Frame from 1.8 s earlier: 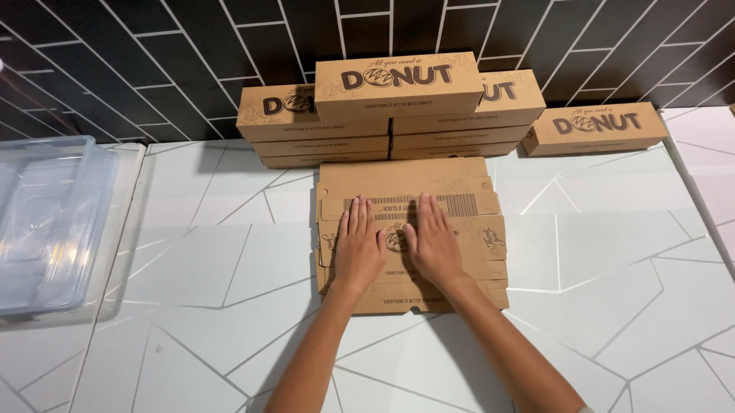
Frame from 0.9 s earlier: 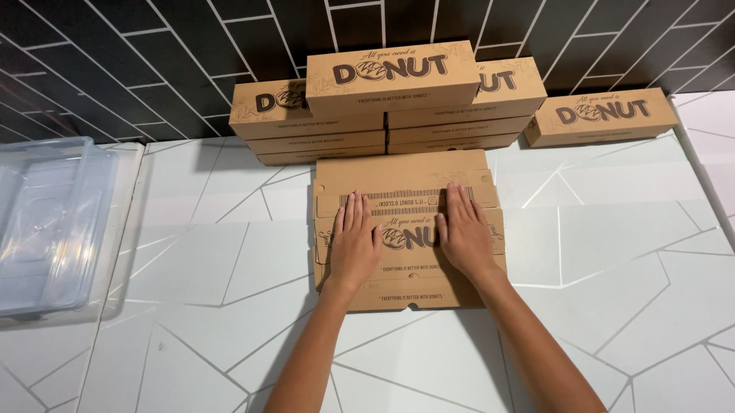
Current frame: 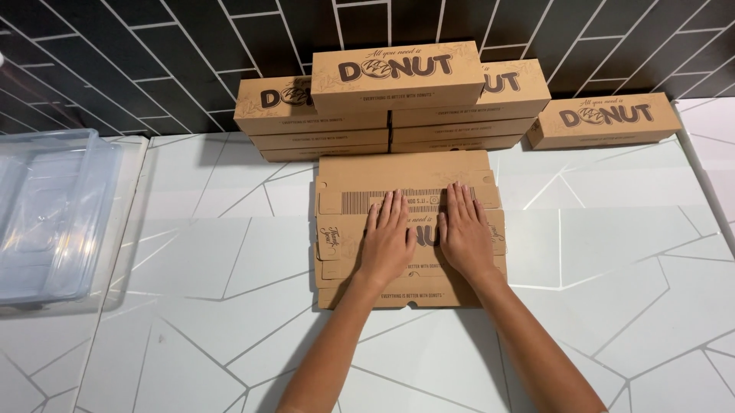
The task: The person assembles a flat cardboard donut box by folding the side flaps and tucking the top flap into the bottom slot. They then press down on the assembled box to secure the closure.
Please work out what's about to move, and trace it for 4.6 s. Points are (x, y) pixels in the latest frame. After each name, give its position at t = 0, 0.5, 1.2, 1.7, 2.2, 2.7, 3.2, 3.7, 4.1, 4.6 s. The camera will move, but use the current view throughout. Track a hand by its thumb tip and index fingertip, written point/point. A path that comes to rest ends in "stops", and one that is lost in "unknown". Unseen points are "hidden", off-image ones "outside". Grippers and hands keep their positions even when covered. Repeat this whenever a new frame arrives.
left hand: (414, 229)/(406, 198) (400, 223)/(387, 196) (381, 225)/(363, 195) (376, 224)/(365, 195) (378, 224)/(364, 195) (378, 224)/(364, 195) (404, 226)/(395, 198) (382, 218)/(366, 192) (390, 220)/(376, 192) (384, 220)/(366, 193)
right hand: (440, 215)/(448, 187) (439, 215)/(447, 188) (440, 216)/(445, 190) (375, 229)/(379, 199) (378, 226)/(386, 196) (399, 223)/(408, 191) (439, 213)/(452, 185) stops

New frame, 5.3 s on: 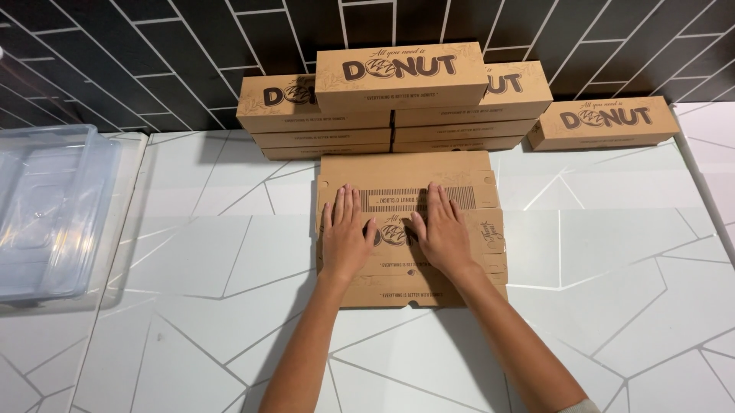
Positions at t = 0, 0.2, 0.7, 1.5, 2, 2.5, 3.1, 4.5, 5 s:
left hand: (375, 219)/(358, 191) (375, 219)/(358, 192) (375, 220)/(358, 193) (374, 220)/(357, 193) (423, 224)/(413, 196) (408, 223)/(393, 196) (382, 218)/(364, 191) (376, 217)/(359, 191) (376, 217)/(359, 191)
right hand: (412, 213)/(429, 188) (382, 224)/(393, 192) (404, 220)/(418, 191) (440, 211)/(457, 185) (442, 211)/(456, 183) (442, 211)/(455, 183) (443, 212)/(454, 184) (395, 219)/(404, 189) (410, 221)/(419, 191)

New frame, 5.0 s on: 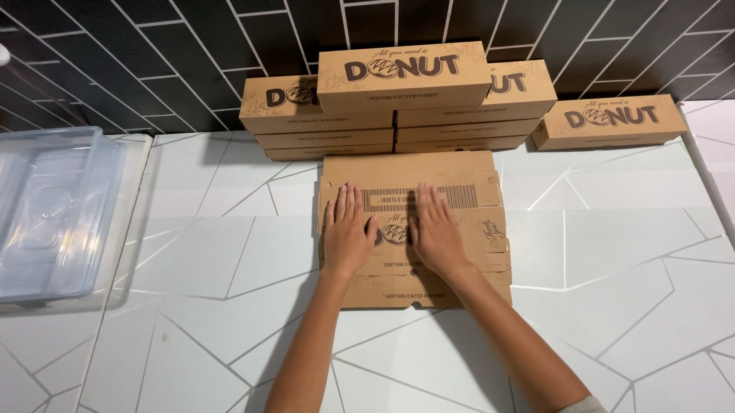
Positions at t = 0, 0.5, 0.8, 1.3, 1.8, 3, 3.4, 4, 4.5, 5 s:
left hand: (376, 216)/(359, 190) (409, 221)/(396, 192) (412, 223)/(400, 194) (396, 218)/(380, 192) (393, 217)/(374, 191) (381, 223)/(371, 194) (381, 223)/(370, 194) (429, 228)/(422, 200) (427, 229)/(415, 199) (407, 226)/(392, 196)
right hand: (410, 220)/(419, 189) (437, 213)/(448, 184) (438, 212)/(449, 185) (439, 212)/(451, 183) (438, 212)/(451, 183) (423, 215)/(433, 190) (404, 220)/(414, 192) (435, 214)/(447, 187) stops

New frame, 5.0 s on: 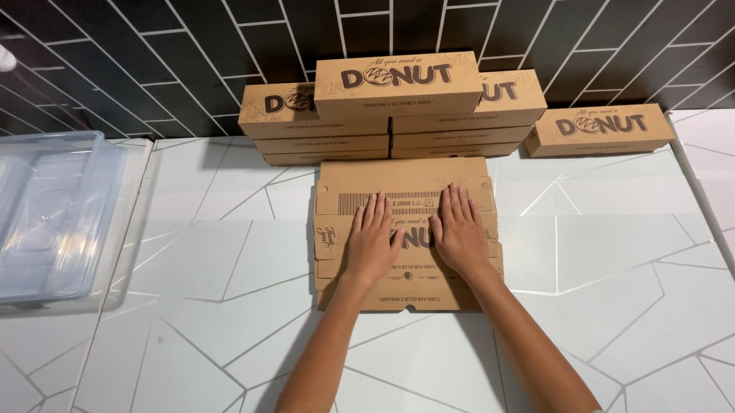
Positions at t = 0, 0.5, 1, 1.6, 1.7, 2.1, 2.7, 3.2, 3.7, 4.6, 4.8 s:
left hand: (405, 230)/(390, 200) (376, 222)/(362, 196) (377, 222)/(362, 195) (377, 223)/(363, 196) (377, 223)/(363, 196) (403, 229)/(393, 201) (416, 231)/(403, 202) (404, 227)/(391, 200) (375, 224)/(362, 197) stops
right hand: (432, 217)/(444, 192) (390, 225)/(396, 199) (396, 220)/(406, 195) (393, 228)/(400, 200) (407, 222)/(415, 197) (434, 216)/(445, 193) (433, 217)/(444, 192) (433, 217)/(444, 192) (403, 222)/(413, 196) (422, 221)/(430, 195) (416, 218)/(429, 195)

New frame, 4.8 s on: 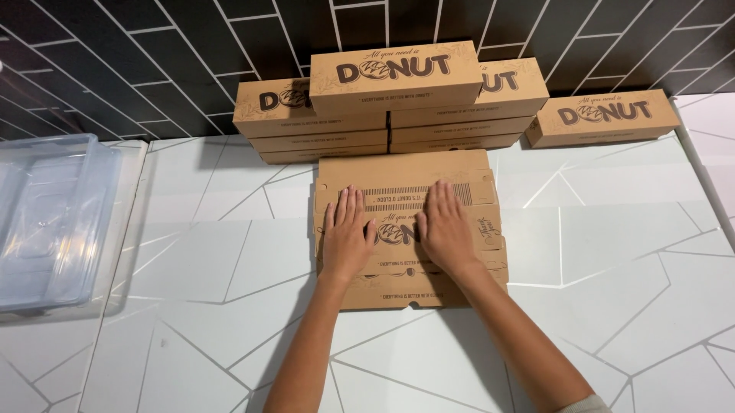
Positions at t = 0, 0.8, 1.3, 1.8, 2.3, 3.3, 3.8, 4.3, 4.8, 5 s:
left hand: (375, 221)/(361, 194) (427, 226)/(426, 198) (416, 225)/(407, 198) (402, 221)/(385, 193) (396, 222)/(379, 194) (382, 221)/(365, 192) stops
right hand: (417, 212)/(429, 188) (433, 213)/(442, 188) (432, 213)/(442, 187) (433, 210)/(442, 185) (432, 211)/(441, 185) (388, 223)/(389, 193) (393, 220)/(399, 190) (405, 218)/(411, 189) (401, 217)/(407, 188) (413, 216)/(420, 188)

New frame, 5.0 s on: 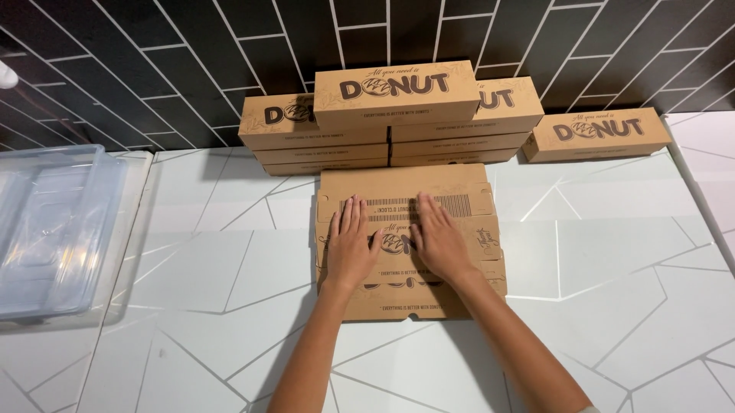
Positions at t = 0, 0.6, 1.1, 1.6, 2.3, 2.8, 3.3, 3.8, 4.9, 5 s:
left hand: (382, 230)/(365, 203) (420, 233)/(414, 206) (427, 235)/(414, 206) (417, 233)/(394, 205) (378, 224)/(360, 198) (380, 224)/(361, 199) (380, 225)/(360, 199) (379, 226)/(361, 200) (418, 236)/(404, 207) (400, 230)/(384, 203)
right hand: (411, 226)/(418, 198) (432, 221)/(441, 194) (431, 222)/(440, 194) (432, 222)/(438, 194) (400, 230)/(405, 201) (417, 225)/(422, 197) (420, 223)/(426, 196) (408, 226)/(415, 200) (436, 219)/(444, 192) (436, 219)/(444, 192)

